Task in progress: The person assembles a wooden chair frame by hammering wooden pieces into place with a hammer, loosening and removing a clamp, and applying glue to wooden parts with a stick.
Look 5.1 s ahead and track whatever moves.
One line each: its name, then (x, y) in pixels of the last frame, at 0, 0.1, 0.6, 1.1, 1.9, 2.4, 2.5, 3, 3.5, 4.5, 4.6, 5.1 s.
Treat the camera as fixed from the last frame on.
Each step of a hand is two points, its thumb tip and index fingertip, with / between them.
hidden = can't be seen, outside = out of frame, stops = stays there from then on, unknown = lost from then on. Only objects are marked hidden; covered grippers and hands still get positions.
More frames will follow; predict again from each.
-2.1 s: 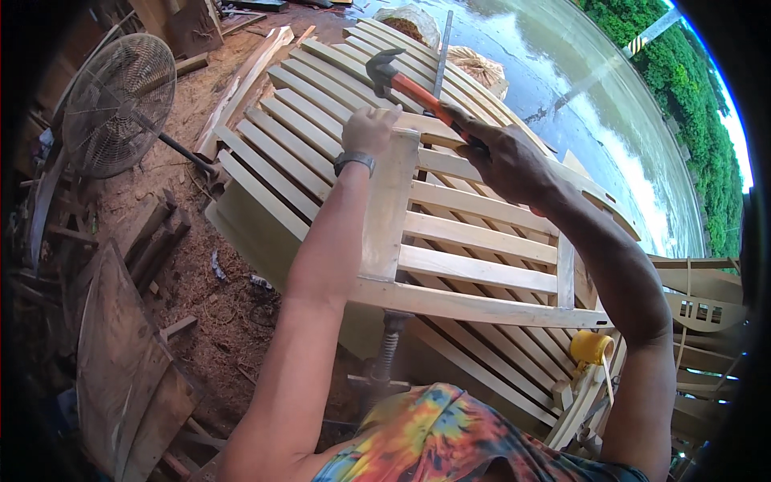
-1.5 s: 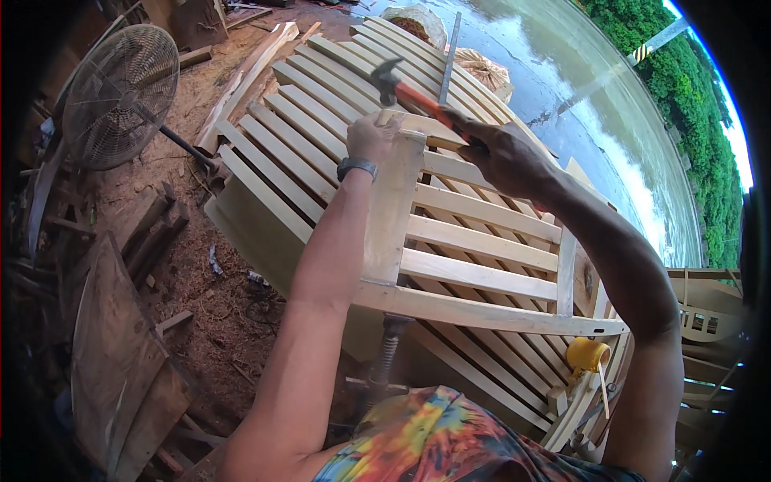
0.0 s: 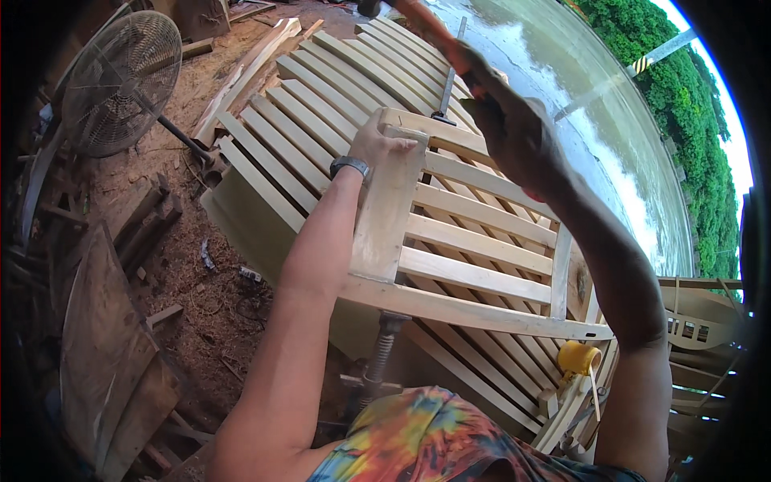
orange-handled claw hammer: (452, 51) (451, 108) (448, 112) (460, 102) (484, 235) (489, 240) (490, 239) (486, 238) (489, 205) (463, 177) (472, 177) (460, 178)
slatted wooden chair back: (482, 235) (483, 235) (485, 236) (483, 237) (498, 245) stops
left hand: (415, 143)/(397, 108) (415, 140)/(397, 110) (411, 137)/(399, 113) (412, 139)/(396, 111) (393, 99)/(386, 96) (417, 112)/(410, 112) (410, 116)/(405, 115) (417, 103)/(412, 102) (419, 116)/(415, 114) (418, 122)/(418, 115) stops
right hand: (474, 117)/(464, 72) (470, 132)/(457, 93) (470, 144)/(453, 105) (469, 143)/(460, 111) (484, 270)/(498, 233) (483, 276)/(501, 241) (483, 276)/(501, 241) (481, 273)/(499, 237) (479, 247)/(505, 201) (454, 192)/(463, 203) (458, 190)/(465, 202) (452, 186)/(460, 196)

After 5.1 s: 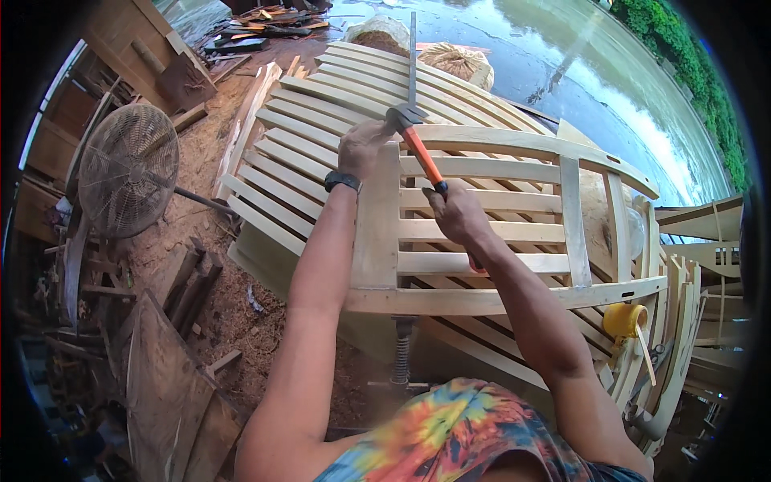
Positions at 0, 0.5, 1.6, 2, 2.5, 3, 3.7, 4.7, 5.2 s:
orange-handled claw hammer: (432, 174) (408, 191) (423, 235) (455, 368) (390, 271) (372, 196) (392, 183) (355, 195) (373, 190)
left hand: (388, 134)/(387, 128) (358, 115)/(356, 115) (364, 133)/(352, 119) (249, 272)/(255, 267) (285, 236)/(276, 213) (391, 170)/(374, 118) (391, 170)/(377, 128) stops
right hand: (426, 184)/(440, 191) (396, 199)/(406, 221) (401, 236)/(415, 256) (448, 337)/(457, 353) (370, 251)/(377, 275) (358, 190)/(361, 215) (370, 176)/(367, 202) (360, 184)/(362, 205) (365, 191)/(373, 205)

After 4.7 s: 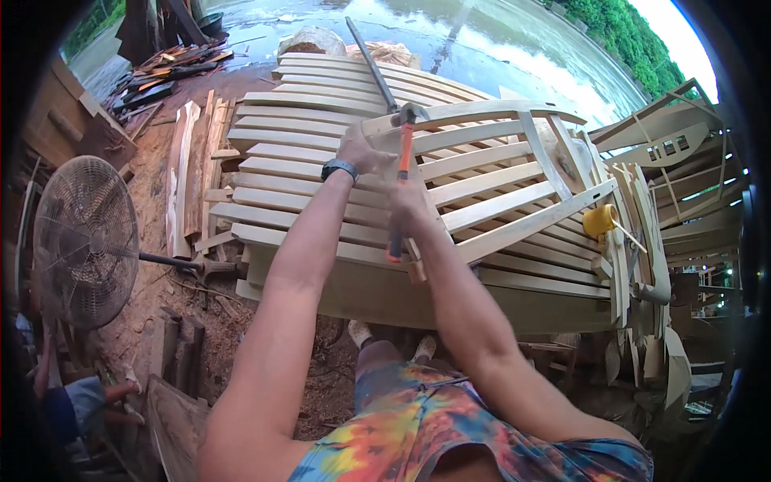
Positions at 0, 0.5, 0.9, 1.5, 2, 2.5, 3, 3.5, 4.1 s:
orange-handled claw hammer: (404, 171) (416, 164) (417, 146) (421, 153) (550, 237) (571, 267) stops
long metal bar clamp: (385, 94) (385, 94) (385, 94) (385, 94) (385, 94) (385, 94) (392, 272) (417, 250) (427, 251)
left hand: (393, 153)/(366, 123) (393, 151)/(367, 122) (392, 151)/(367, 126) (393, 151)/(366, 127) (371, 208)/(350, 189) (410, 350)/(415, 353) (467, 360)/(452, 366) (478, 334)/(464, 349) (485, 329)/(480, 338)
right hand: (389, 167)/(396, 185) (392, 173)/(403, 183) (404, 171)/(422, 190) (415, 170)/(434, 180) (544, 265)/(553, 272) (573, 281)/(578, 280) (485, 363)/(477, 366) (520, 332)/(522, 340) (550, 380)/(533, 379)

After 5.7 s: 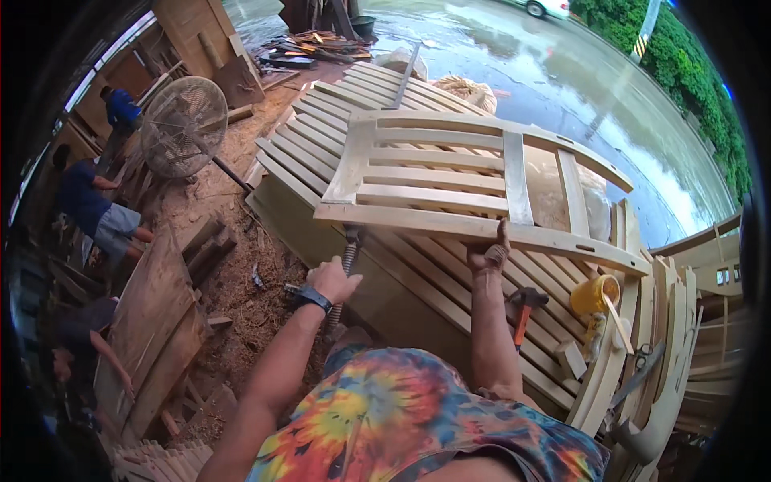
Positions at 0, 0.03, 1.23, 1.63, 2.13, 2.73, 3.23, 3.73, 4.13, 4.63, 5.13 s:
slatted wooden chair back: (470, 183) (468, 182) (468, 199) (468, 209) (459, 214) (471, 212) (479, 193) (564, 109) (550, 168) (508, 185) (461, 156)
long metal bar clamp: (353, 239) (353, 239) (328, 148) (334, 149) (340, 136) (332, 133) stops
left hand: (359, 272)/(337, 263) (357, 273)/(337, 263) (252, 195)/(252, 188) (264, 187)/(264, 184) (281, 161)/(278, 153) (378, 240)/(390, 263) (403, 218)/(417, 227) (435, 92)/(462, 94) (436, 116)/(459, 133) (432, 129)/(440, 145) (351, 194)/(353, 187)
right hand: (503, 216)/(491, 209) (502, 216)/(492, 209) (511, 243)/(507, 228) (512, 247)/(507, 229) (516, 243)/(506, 234) (570, 196)/(586, 196) (566, 159)/(572, 163) (713, 149)/(696, 140) (596, 245)/(603, 240) (537, 238)/(545, 236) (481, 190)/(477, 191)

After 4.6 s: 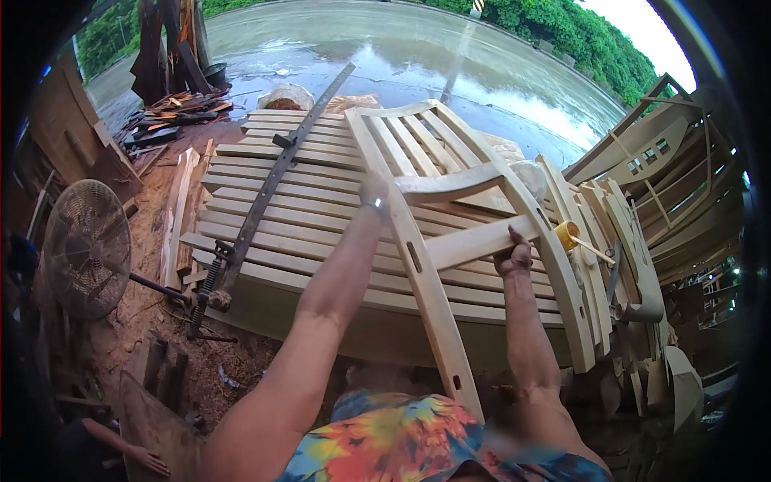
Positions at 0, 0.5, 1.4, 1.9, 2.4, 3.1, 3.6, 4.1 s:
slatted wooden chair back: (452, 187) (406, 177) (367, 206) (345, 204) (386, 204) stops
left hand: (378, 162)/(386, 174) (349, 259)/(337, 251) (292, 319)/(273, 309) (275, 339)/(245, 330) (345, 201)/(289, 185) (389, 229)/(359, 210) (384, 242)/(369, 229) (432, 186)/(422, 177)
right hand: (511, 223)/(512, 218) (447, 203)/(440, 205) (469, 309)/(456, 311) (547, 322)/(538, 318) (571, 320)/(564, 316) (553, 357)/(549, 353) (541, 404)/(538, 410) (542, 408)/(537, 411)

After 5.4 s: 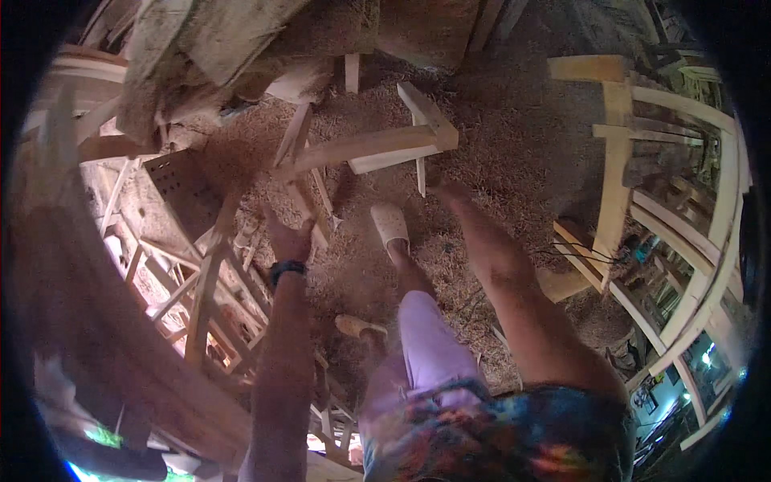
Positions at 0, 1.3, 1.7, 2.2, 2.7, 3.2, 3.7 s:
wooden chair base frame with legs: (343, 149) (459, 227) hidden hidden outside (119, 429) (114, 394)
small T-shaped wooden piece: (404, 154) (517, 235) (637, 440) hidden hidden hidden hidden
left hand: (310, 216)/(268, 198) outside/(179, 452) unknown
right hand: (431, 183)/(437, 184) (550, 211)/(534, 187) unknown

